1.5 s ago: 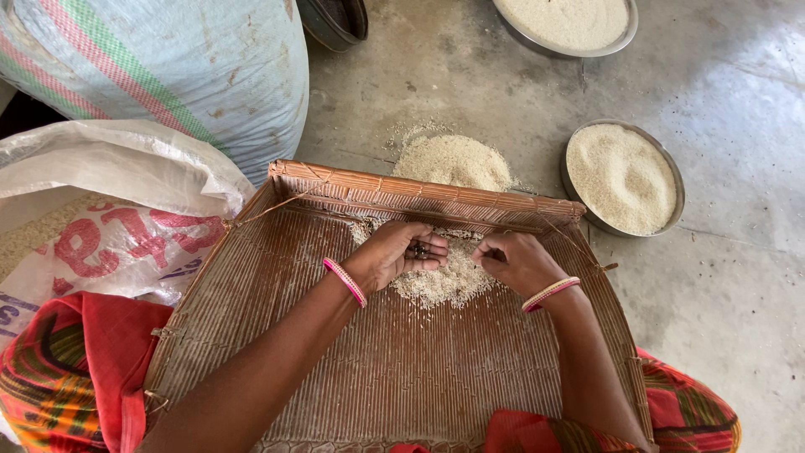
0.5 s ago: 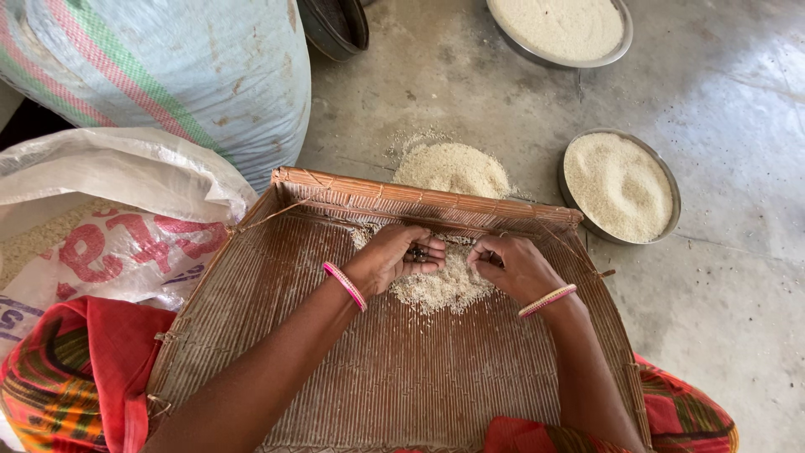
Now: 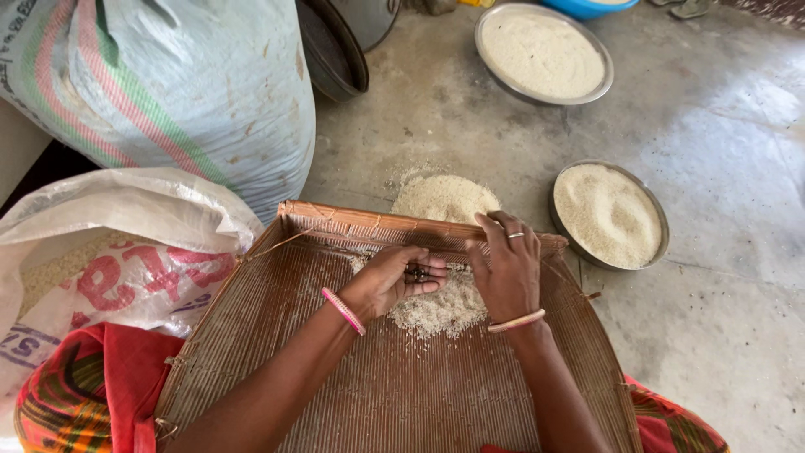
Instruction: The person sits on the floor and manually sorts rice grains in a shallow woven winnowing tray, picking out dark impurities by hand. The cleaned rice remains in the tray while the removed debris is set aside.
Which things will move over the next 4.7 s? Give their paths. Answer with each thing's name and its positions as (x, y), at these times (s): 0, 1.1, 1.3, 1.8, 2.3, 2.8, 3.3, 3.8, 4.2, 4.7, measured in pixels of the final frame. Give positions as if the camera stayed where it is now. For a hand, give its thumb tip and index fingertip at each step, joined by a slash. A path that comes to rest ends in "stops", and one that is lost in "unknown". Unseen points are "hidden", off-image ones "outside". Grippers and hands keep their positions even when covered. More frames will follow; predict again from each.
woven winnowing tray: (402, 359) (409, 374) (419, 372) (423, 349) (422, 341) (420, 340) (421, 333) stops
left hand: (423, 248)/(434, 259) (425, 223)/(418, 221) (407, 243)/(395, 226) (407, 226)/(400, 201) (402, 216)/(398, 201) (394, 217)/(396, 204) (396, 214)/(397, 200) (409, 237)/(411, 216) (415, 240)/(417, 227) (425, 271)/(427, 269)
right hand: (470, 241)/(483, 216) (470, 280)/(483, 248) (481, 272)/(495, 242) (498, 296)/(494, 269) (464, 277)/(443, 248) (378, 274)/(379, 258) (465, 256)/(458, 250) (440, 294)/(431, 281) (440, 294)/(435, 284) (453, 276)/(446, 270)

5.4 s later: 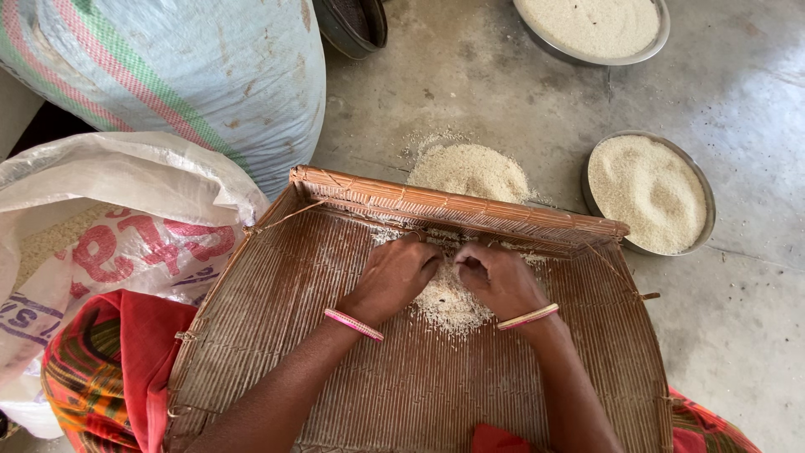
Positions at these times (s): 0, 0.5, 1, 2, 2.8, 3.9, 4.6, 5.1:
left hand: (434, 259)/(436, 262) (435, 249)/(435, 251) (448, 271)/(444, 275) (434, 302)/(433, 298) (431, 304)/(433, 299) (423, 252)/(415, 249) (396, 263)/(393, 259) (391, 271)/(388, 266)
right hand: (463, 274)/(461, 272) (490, 262)/(478, 267) (467, 291)/(463, 280) (479, 257)/(468, 263) (465, 315)/(468, 309) (441, 288)/(440, 284) (434, 262)/(429, 267) (407, 279)/(411, 278)

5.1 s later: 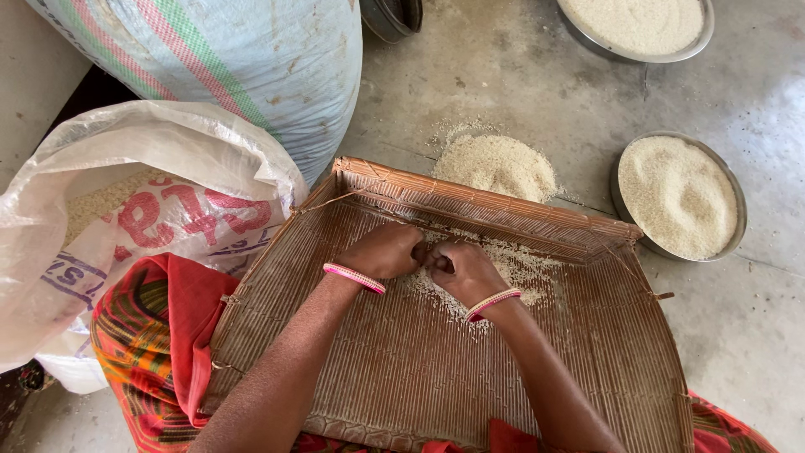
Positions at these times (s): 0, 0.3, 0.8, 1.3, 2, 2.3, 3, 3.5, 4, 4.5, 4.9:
left hand: (415, 265)/(412, 259) (416, 268)/(411, 261) (426, 223)/(421, 238) (422, 203)/(422, 222) stops
right hand: (431, 274)/(435, 273) (436, 266)/(437, 266) (479, 242)/(472, 242) (428, 258)/(428, 252) (440, 257)/(439, 255) (442, 261)/(435, 268) (427, 272)/(426, 273) (420, 273)/(423, 275) (423, 278)/(426, 283) (415, 273)/(422, 271) (417, 275)/(420, 277)

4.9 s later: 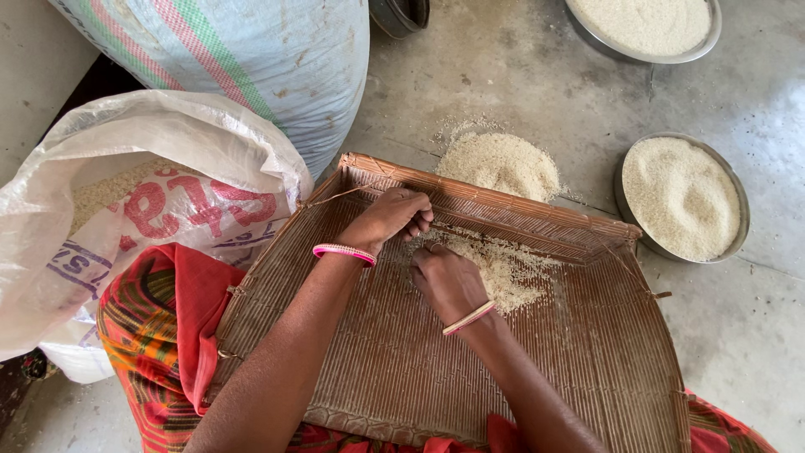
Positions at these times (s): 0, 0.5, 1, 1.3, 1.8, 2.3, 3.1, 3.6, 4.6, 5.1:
woven winnowing tray: (450, 313) (450, 313) (450, 313) (450, 313) (450, 313) (450, 313) (461, 332) (474, 342) (451, 326) (451, 326)
left hand: (428, 201)/(425, 221) (426, 202)/(424, 221) (425, 201)/(424, 221) (425, 202)/(423, 222) (446, 219)/(457, 238) (426, 204)/(438, 216) (426, 200)/(437, 211) (438, 201)/(448, 210) (432, 208)/(439, 215) (433, 210)/(439, 217)
right hand: (419, 270)/(422, 272) (421, 265)/(423, 265) (439, 285)/(440, 279) (438, 283)/(439, 280) (452, 245)/(457, 246) (512, 243)/(507, 234) (526, 215)/(541, 192) (563, 228)/(577, 209) (496, 258)/(477, 249) (487, 265)/(475, 254)

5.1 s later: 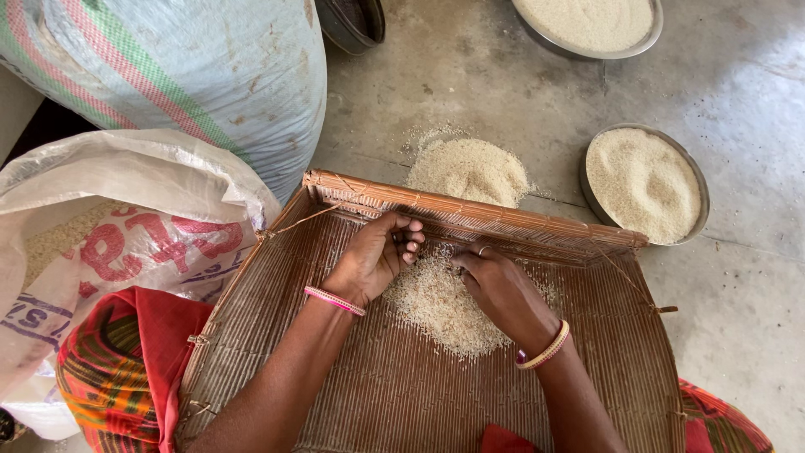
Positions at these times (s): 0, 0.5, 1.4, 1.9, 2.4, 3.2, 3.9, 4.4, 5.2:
left hand: (406, 221)/(413, 227) (407, 220)/(413, 227) (409, 222)/(415, 230) (427, 232)/(446, 245) (405, 212)/(426, 220) (420, 221)/(447, 238) (437, 240)/(454, 236) (418, 224)/(447, 230) (421, 220)/(452, 234)
right hand: (466, 272)/(453, 261) (459, 275)/(455, 269) (486, 261)/(465, 241) (463, 271)/(441, 234) (475, 268)/(470, 264) (450, 261)/(446, 247) (464, 262)/(454, 247) (447, 278)/(435, 268) (440, 281)/(446, 271)

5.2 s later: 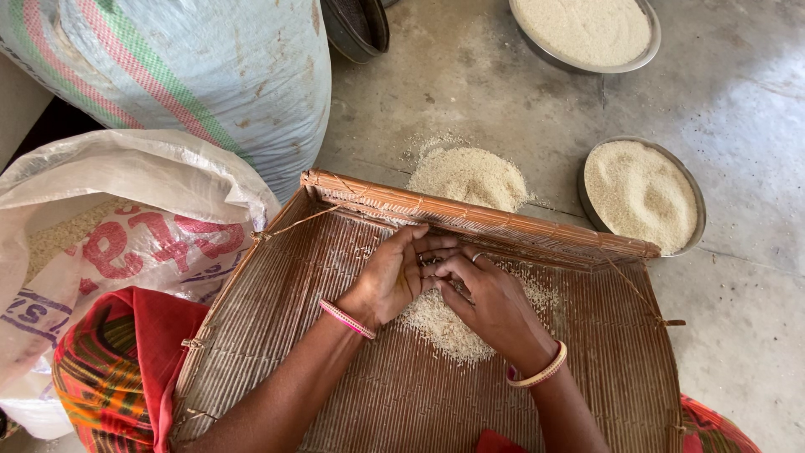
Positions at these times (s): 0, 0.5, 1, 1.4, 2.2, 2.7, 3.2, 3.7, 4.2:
left hand: (423, 227)/(453, 242) (426, 228)/(459, 247) (417, 222)/(455, 238) (406, 223)/(429, 229) (419, 233)/(438, 241) (404, 226)/(426, 232) (401, 224)/(424, 231) (386, 215)/(408, 219) (386, 216)/(409, 221)
right hand: (440, 288)/(447, 278) (451, 270)/(454, 267) (451, 280)/(442, 266) (488, 268)/(484, 260) (456, 264)/(459, 260) (461, 267)/(460, 266) (452, 257)/(450, 253) (425, 273)/(428, 272) (422, 275)/(426, 272)

